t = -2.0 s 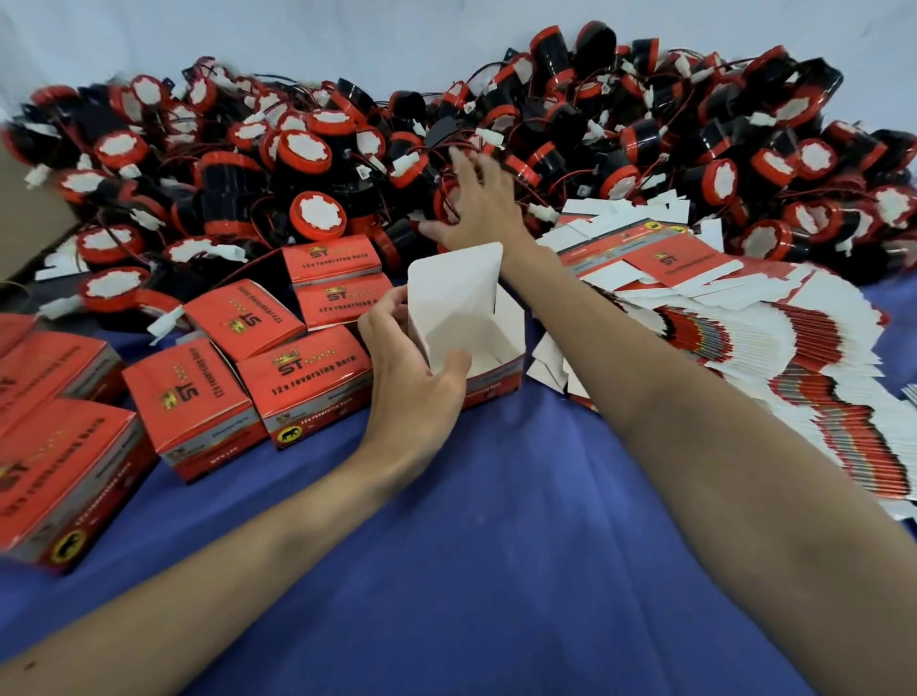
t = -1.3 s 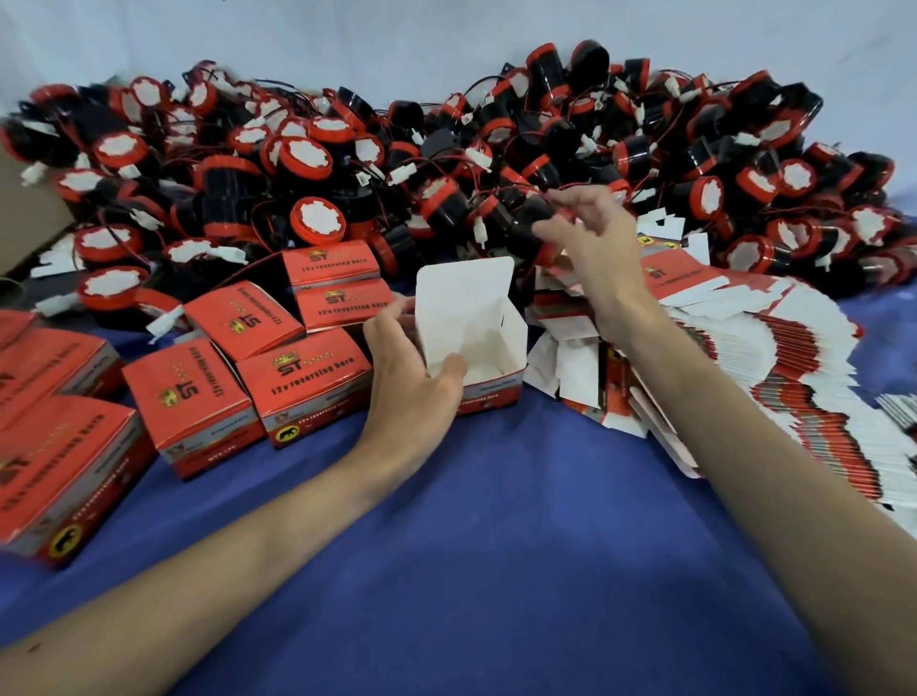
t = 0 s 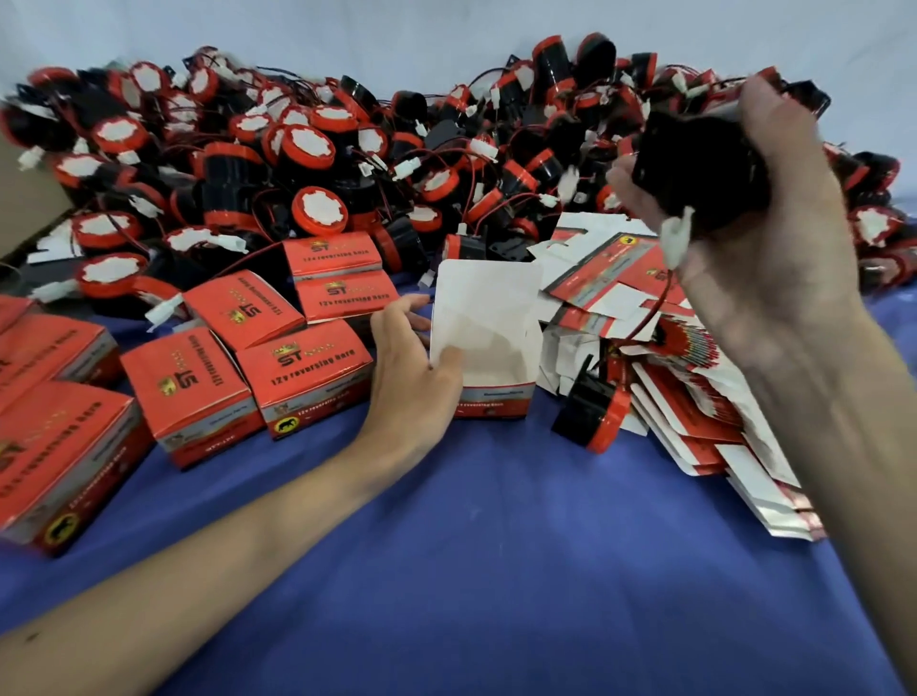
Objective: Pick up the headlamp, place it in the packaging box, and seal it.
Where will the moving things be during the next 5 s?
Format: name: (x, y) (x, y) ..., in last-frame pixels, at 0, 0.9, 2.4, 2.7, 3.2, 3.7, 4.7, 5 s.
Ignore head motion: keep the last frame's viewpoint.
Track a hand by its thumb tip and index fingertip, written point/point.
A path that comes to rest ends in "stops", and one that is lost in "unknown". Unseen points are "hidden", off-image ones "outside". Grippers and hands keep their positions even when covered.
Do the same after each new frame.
red and white packaging box: (486, 359) (483, 363) (471, 345) (474, 360) (465, 353) (483, 369) (489, 361) (485, 361)
black and red wired headlamp: (699, 169) (545, 297) (498, 350) (497, 349) (494, 362) (486, 331) (498, 362) (492, 360)
black and red wired headlamp: (592, 410) (578, 434) stops
left hand: (447, 339)/(430, 296) (455, 329)/(433, 299) (450, 317)/(435, 296) (441, 330)/(430, 296) (456, 324)/(440, 297) (439, 355)/(462, 327) (485, 346)/(453, 319) (470, 352)/(459, 313)
right hand: (730, 100)/(702, 135) (481, 345)/(522, 190) (462, 411)/(512, 310) (479, 421)/(503, 302) (449, 414)/(482, 328) (496, 354)/(466, 275) (522, 302)/(518, 296) (510, 328)/(497, 330)

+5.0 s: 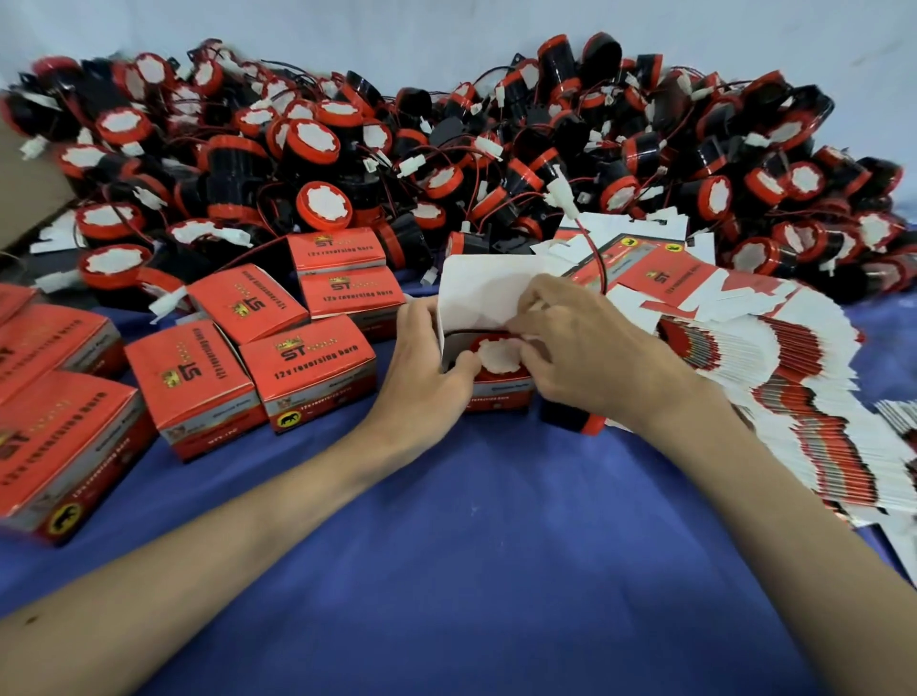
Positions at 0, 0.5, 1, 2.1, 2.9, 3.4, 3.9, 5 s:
red and white packaging box: (489, 359) (471, 360) (469, 356) (473, 357) (469, 360) (455, 341) (455, 330) (460, 340)
black and red wired headlamp: (496, 357) (471, 357) (468, 359) (466, 354) (475, 362) (464, 343) (464, 341) hidden
left hand: (474, 349)/(463, 310) (459, 351)/(427, 275) (452, 356)/(421, 263) (474, 346)/(456, 288) (454, 343)/(470, 314) (453, 328)/(445, 295) (443, 327)/(488, 307) (456, 324)/(449, 269)
right hand: (515, 326)/(501, 328) (514, 333)/(489, 330) (496, 355)/(489, 352) (493, 366)/(495, 363) (544, 403)/(519, 380) (507, 316)/(514, 275) (475, 371)/(490, 294) (485, 326)/(459, 329)

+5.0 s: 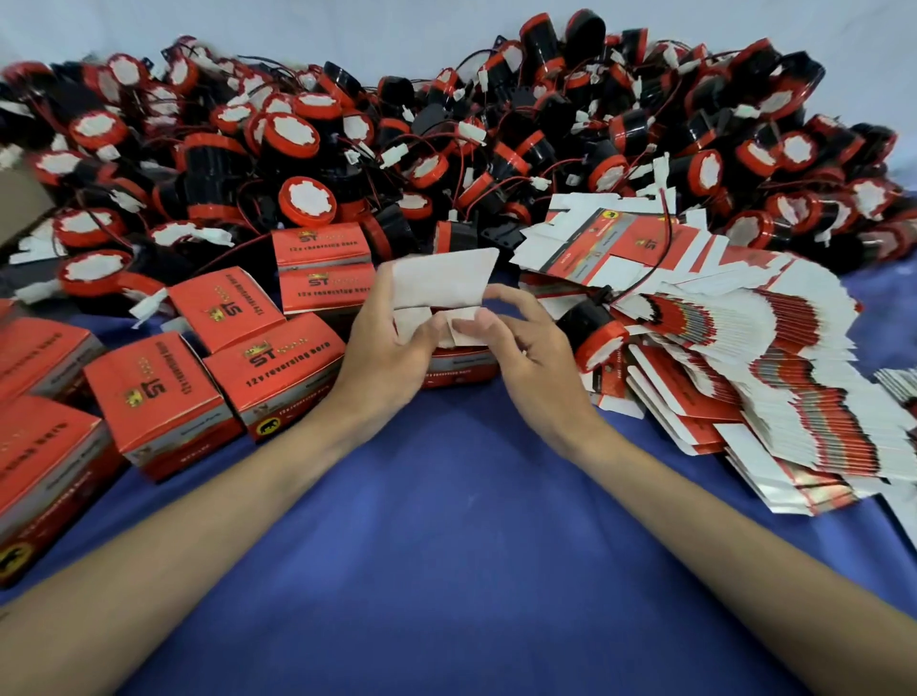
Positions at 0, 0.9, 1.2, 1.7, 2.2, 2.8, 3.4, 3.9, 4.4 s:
red and white packaging box: (450, 330) (460, 352) (457, 350) (452, 357) (451, 375) (454, 369) (449, 347) stops
left hand: (444, 314)/(434, 258) (466, 327)/(475, 306) (459, 317)/(469, 306) (461, 320)/(470, 314) (453, 366)/(467, 320) (446, 360)/(464, 321) (435, 349)/(450, 323) stops
right hand: (474, 314)/(448, 319) (474, 336)/(463, 296) (475, 329)/(464, 296) (476, 329)/(462, 310) (472, 357)/(464, 319) (475, 355)/(462, 306) (484, 350)/(478, 327) (490, 349)/(470, 333) (476, 349)/(474, 352)

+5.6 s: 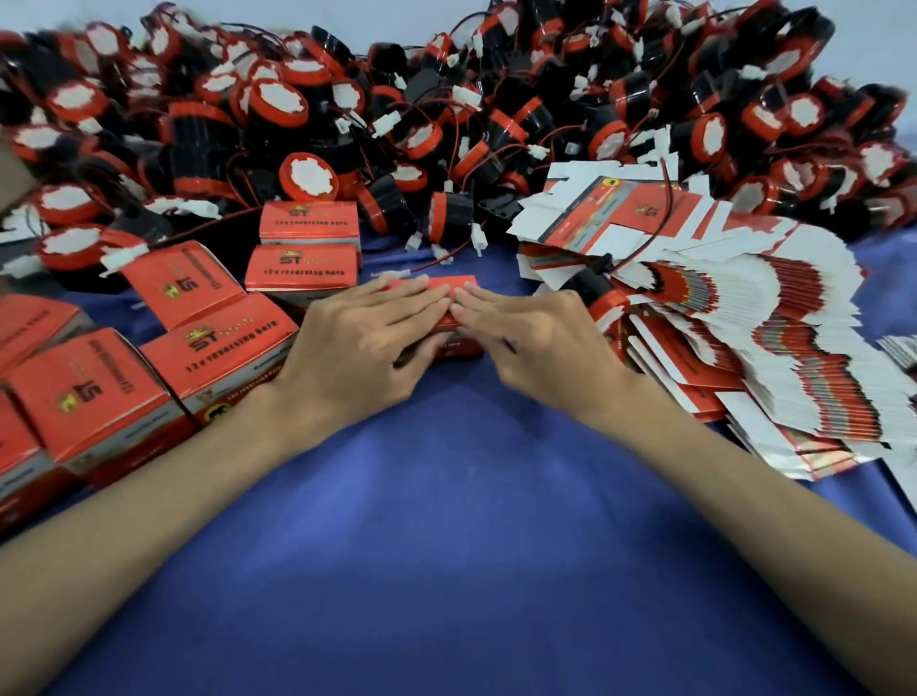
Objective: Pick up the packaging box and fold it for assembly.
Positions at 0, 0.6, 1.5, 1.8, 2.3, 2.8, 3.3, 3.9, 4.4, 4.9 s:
red and white packaging box: (449, 316) (303, 283) (315, 284) stops
red and white folding carton: hidden (554, 220) (447, 303) (427, 312) (441, 320) (462, 287) (433, 237) (420, 280) (434, 302) (424, 332)
left hand: (434, 320)/(438, 293) (381, 278)/(401, 279) (434, 334)/(442, 260) (420, 322)/(439, 282) (416, 319)/(432, 242) (387, 313)/(366, 200) (420, 272)/(325, 204) (472, 344)/(404, 273) (473, 333)/(408, 265) (374, 303)/(354, 228)
right hand: (479, 319)/(458, 309) (566, 217)/(543, 205) (410, 342)/(463, 226) (401, 394)/(435, 244) (441, 390)/(441, 220) (468, 283)/(516, 267) (494, 249)/(502, 220) (496, 288)/(487, 210) (508, 275)/(483, 219) (466, 306)/(480, 245)

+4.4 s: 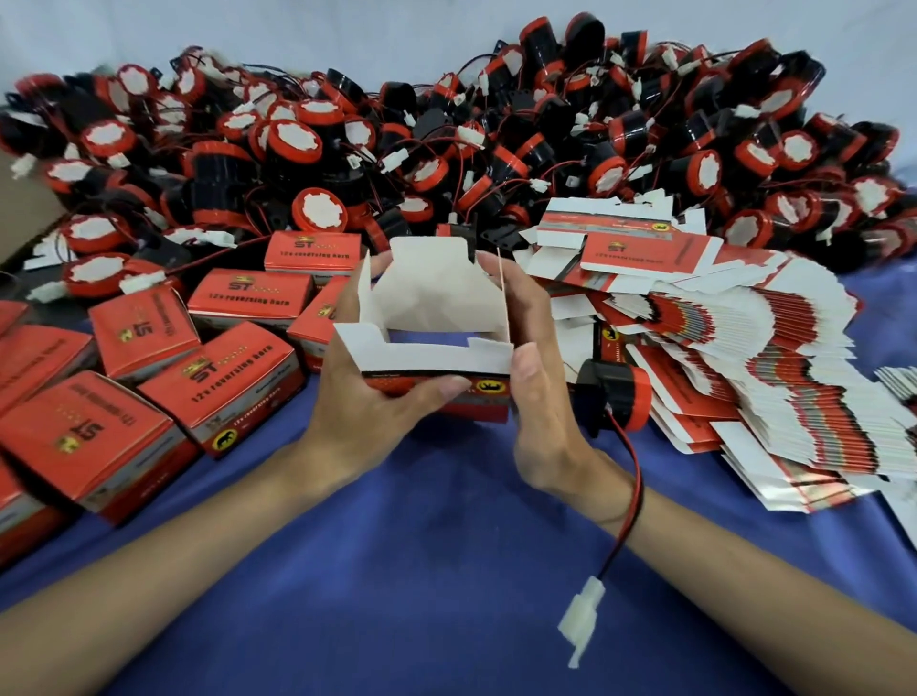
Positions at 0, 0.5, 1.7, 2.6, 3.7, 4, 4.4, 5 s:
red and white folding carton: (433, 333) (424, 361) (431, 366) (434, 351) (429, 356) (428, 356) (434, 358) (439, 356)
left hand: (468, 364)/(410, 295) (377, 332)/(359, 263) (396, 343)/(384, 299) (394, 309)/(417, 318) (433, 356)/(420, 303) (421, 351)/(424, 320) (432, 350)/(430, 348) (470, 369)/(440, 291)
right hand: (501, 311)/(481, 254) (464, 337)/(477, 280) (472, 350)/(480, 314) (436, 347)/(440, 272) (441, 347)/(435, 312) (445, 368)/(433, 315) (449, 357)/(438, 311) (428, 393)/(465, 268)

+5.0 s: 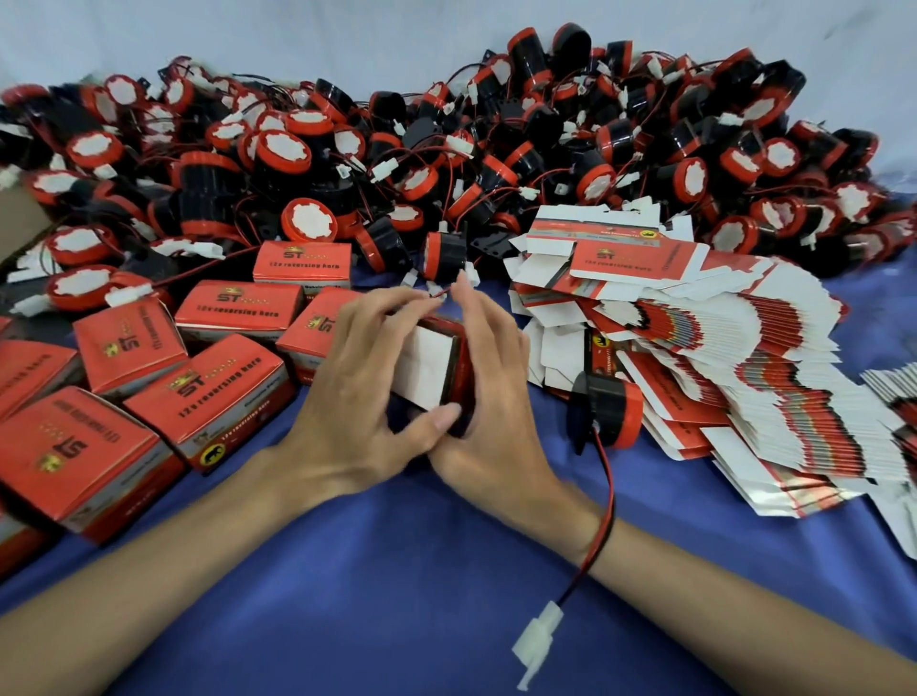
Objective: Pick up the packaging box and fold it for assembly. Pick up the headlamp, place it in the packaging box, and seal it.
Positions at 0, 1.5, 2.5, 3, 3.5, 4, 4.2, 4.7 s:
black and red wired headlamp: (605, 412) hidden (412, 295) (457, 311) (448, 320) (435, 347) stops
red and white folding carton: (430, 367) (444, 342) (452, 362) (458, 360) (452, 361) (450, 359) (452, 367) (458, 355)
left hand: (461, 381)/(430, 302) (445, 382)/(409, 335) (446, 375)/(411, 303) (450, 377)/(413, 301) (444, 376)/(414, 296) (443, 373)/(424, 310) (429, 366)/(424, 312) (443, 379)/(420, 316)
right hand: (419, 405)/(455, 279) (488, 423)/(495, 312) (439, 325)/(418, 248) (440, 344)/(468, 270) (419, 330)/(485, 291) (446, 341)/(463, 330) (413, 360)/(402, 315) (473, 246)/(459, 245)

